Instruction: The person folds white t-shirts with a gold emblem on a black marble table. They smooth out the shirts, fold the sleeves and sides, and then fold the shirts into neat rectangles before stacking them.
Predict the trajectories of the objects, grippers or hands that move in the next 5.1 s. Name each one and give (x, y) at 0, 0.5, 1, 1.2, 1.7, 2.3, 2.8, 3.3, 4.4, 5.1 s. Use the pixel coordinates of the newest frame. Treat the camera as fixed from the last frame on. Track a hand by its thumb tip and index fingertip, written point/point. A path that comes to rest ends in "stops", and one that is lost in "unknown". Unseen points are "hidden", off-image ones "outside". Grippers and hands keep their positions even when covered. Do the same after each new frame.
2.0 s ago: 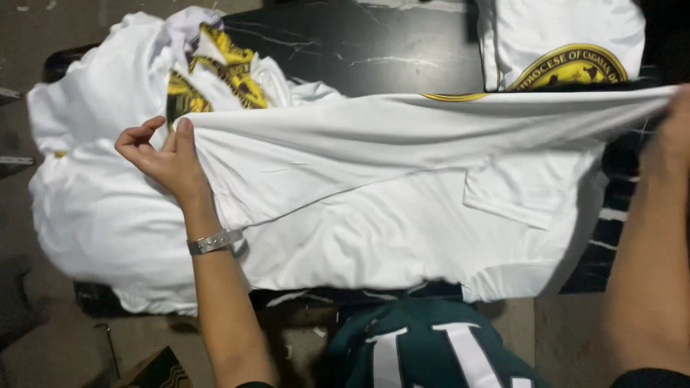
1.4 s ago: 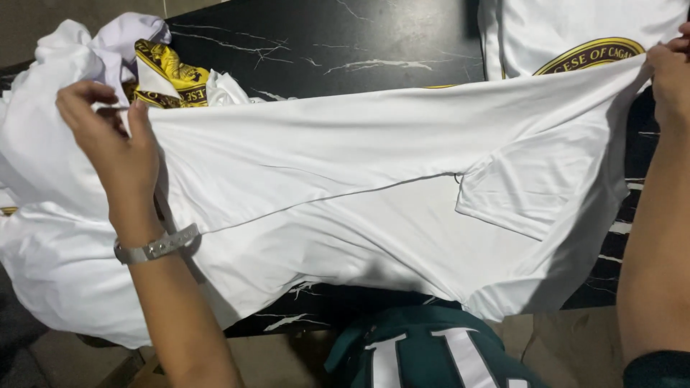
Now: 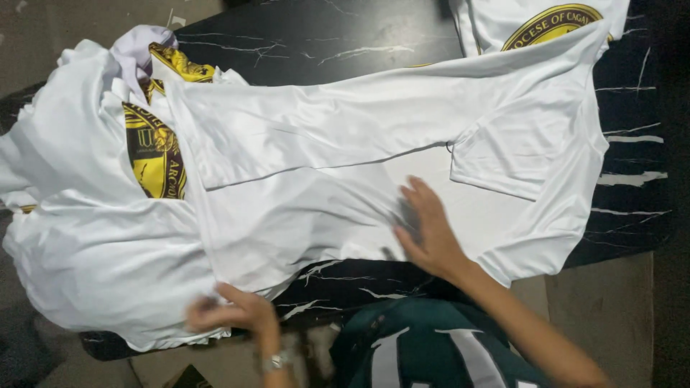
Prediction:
white t-shirt with gold emblem and black lettering: (394, 167) (399, 177) (398, 177) (398, 177) (398, 177) (398, 177) (421, 170) (434, 189) (438, 171) (438, 171)
heap of unfolded white t-shirts: (113, 199) (120, 202) (108, 204) (100, 208) (107, 210) (127, 178) stops
crumpled white t-shirt: (226, 79) (226, 79) (226, 79) (226, 79) (226, 79) (226, 79) (226, 79) (226, 79) (271, 60) (223, 48)
left hand: (217, 287)/(203, 298) (272, 259)/(242, 269) (223, 273)/(212, 271) (205, 275)/(190, 271) (188, 320)/(149, 341) (211, 303)/(182, 325) (269, 273)/(264, 275) (294, 302)/(274, 304) (243, 33)/(202, 16) (256, 88)/(222, 42)
right hand: (399, 226)/(409, 185) (318, 266)/(306, 213) (339, 268)/(326, 235) (339, 269)/(324, 237) (339, 264)/(326, 232) (418, 244)/(424, 211) (595, 211)/(613, 210) (605, 230)/(626, 221) (564, 90)/(602, 57) (579, 82)/(614, 51)

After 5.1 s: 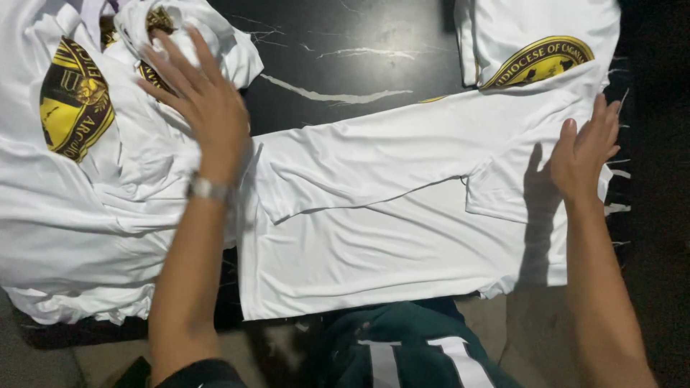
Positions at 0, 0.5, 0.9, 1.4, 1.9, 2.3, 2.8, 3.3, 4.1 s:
crumpled white t-shirt: (205, 43) (220, 69) stops
left hand: (238, 89)/(204, 37) (276, 171)/(254, 147) (216, 166)/(213, 145) (304, 181)/(291, 155) (286, 198)/(261, 170) (475, 239)/(485, 233) (484, 223)/(493, 219) (514, 155)/(513, 128) (376, 220)/(353, 193)
right hand: (566, 124)/(603, 98) (549, 137)/(584, 114) (561, 143)/(603, 120) (537, 145)/(575, 114) (563, 143)/(604, 114) (572, 228)/(587, 226) (563, 234)/(570, 235) (603, 182)/(590, 173) (561, 226)/(601, 201)

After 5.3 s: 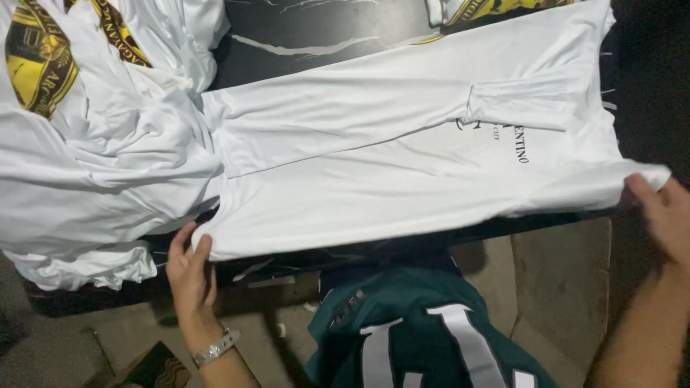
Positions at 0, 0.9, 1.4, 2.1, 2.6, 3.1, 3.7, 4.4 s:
white t-shirt with gold emblem and black lettering: (410, 140) (415, 110) (425, 147) (427, 158) (419, 163) (425, 157) (411, 124) (421, 130)
left hand: (208, 237)/(195, 223) (218, 168)/(182, 158) (237, 262)/(217, 249) (254, 278)/(244, 267) (298, 288)/(292, 252) (305, 284)/(315, 260) (250, 168)/(237, 156) (276, 204)/(270, 190)
right hand: (632, 183)/(636, 186) (633, 107)/(652, 81) unknown

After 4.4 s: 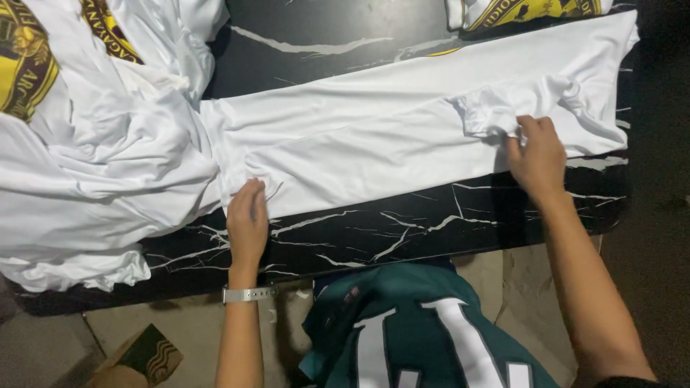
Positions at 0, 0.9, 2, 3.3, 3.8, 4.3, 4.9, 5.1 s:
white t-shirt with gold emblem and black lettering: (420, 127) (397, 122) (413, 124) (414, 122) (412, 120) (412, 118) stops
left hand: (267, 198)/(261, 183) (187, 147)/(189, 146) (413, 144)/(414, 137) (462, 115)/(471, 99) (472, 116)/(473, 104) (474, 118)/(474, 87) (470, 119)/(469, 87) (472, 130)/(468, 96)
right hand: (506, 140)/(521, 119) (572, 51)/(566, 39) (584, 126)/(625, 113) (577, 81)/(586, 72) (558, 77)/(573, 52) (545, 98)/(547, 108) (564, 95)/(579, 87) (554, 110)/(584, 98)

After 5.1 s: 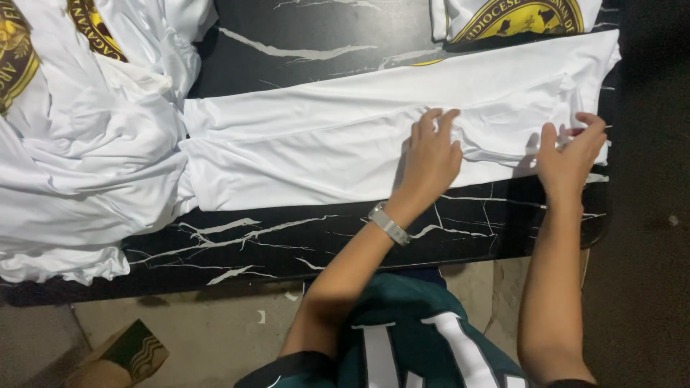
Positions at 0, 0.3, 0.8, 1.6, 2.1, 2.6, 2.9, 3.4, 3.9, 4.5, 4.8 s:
white t-shirt with gold emblem and black lettering: (401, 129) (405, 131) (401, 137) (411, 142) (417, 144) (420, 129) (412, 114) (343, 87) (348, 83) (350, 95) (352, 94)
left hand: (460, 149)/(457, 114) (478, 177)/(483, 139) (341, 152)/(325, 125) (318, 130)/(304, 94) (477, 143)/(483, 98) (281, 130)/(259, 98) (254, 173)/(245, 163) (243, 228)/(233, 230) (240, 224)/(248, 217) (260, 233)/(265, 222) (323, 278)/(323, 266)
right hand: (544, 130)/(574, 118) (494, 128)/(519, 98) (472, 138)/(503, 103) (559, 139)/(624, 124) (548, 119)/(605, 104) (579, 80)/(592, 61) (576, 4)/outside outside (353, 149)/(355, 117) (354, 260)/(335, 244) (409, 272)/(392, 252)

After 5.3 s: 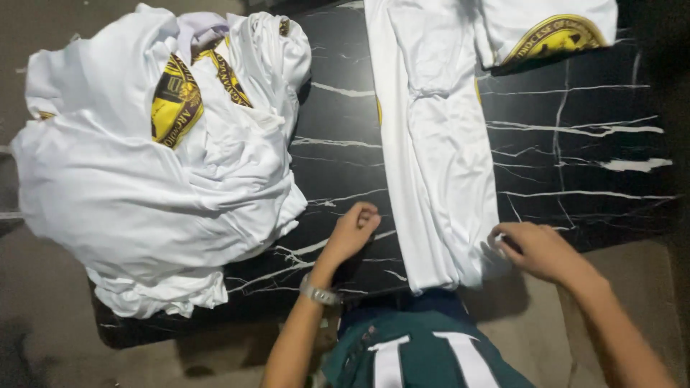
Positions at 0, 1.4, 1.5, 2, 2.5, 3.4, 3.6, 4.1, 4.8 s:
white t-shirt with gold emblem and black lettering: (434, 119) (431, 111) (430, 114) (434, 139) (436, 147) (429, 163) (431, 164) (429, 170) (427, 170)
left hand: (380, 224)/(376, 217) (370, 36)/(351, 17) (397, 98)/(385, 74) (436, 228)/(430, 197) (414, 299)/(442, 285) (418, 308)/(423, 304) (422, 317)/(428, 313) (427, 329)/(430, 320) (427, 321)/(426, 314)
right hand: (502, 250)/(498, 241) (436, 4)/outside (438, 64)/(448, 29) (455, 237)/(455, 205) (496, 291)/(517, 281) (509, 305)/(502, 298) (495, 327)/(497, 314) (490, 350)/(487, 317) (505, 305)/(478, 290)

